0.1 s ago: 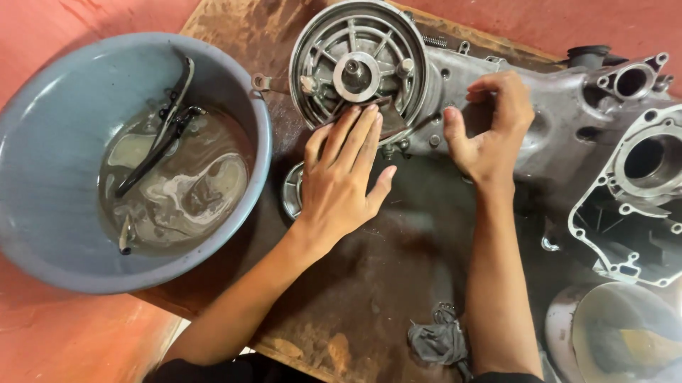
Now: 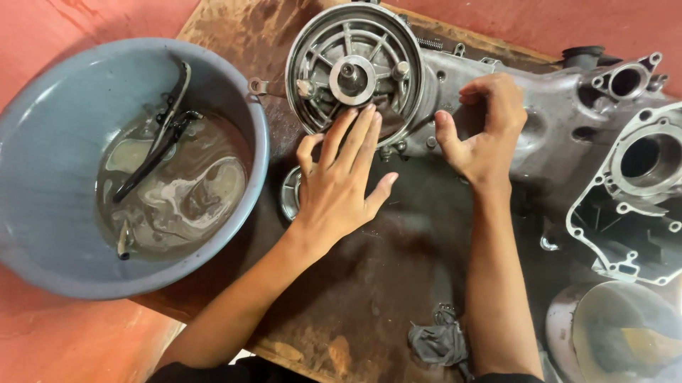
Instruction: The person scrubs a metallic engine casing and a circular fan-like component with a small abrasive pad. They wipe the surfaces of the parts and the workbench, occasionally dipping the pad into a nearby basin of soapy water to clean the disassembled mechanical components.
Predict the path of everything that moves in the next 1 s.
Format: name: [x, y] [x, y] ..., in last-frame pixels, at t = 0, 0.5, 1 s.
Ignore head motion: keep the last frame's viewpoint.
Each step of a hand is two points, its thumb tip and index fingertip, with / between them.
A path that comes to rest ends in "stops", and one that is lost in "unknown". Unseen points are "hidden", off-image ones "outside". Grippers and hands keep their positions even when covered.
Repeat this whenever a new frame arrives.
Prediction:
left hand: [391, 175]/[376, 116] [382, 177]/[382, 120] [380, 176]/[371, 136]

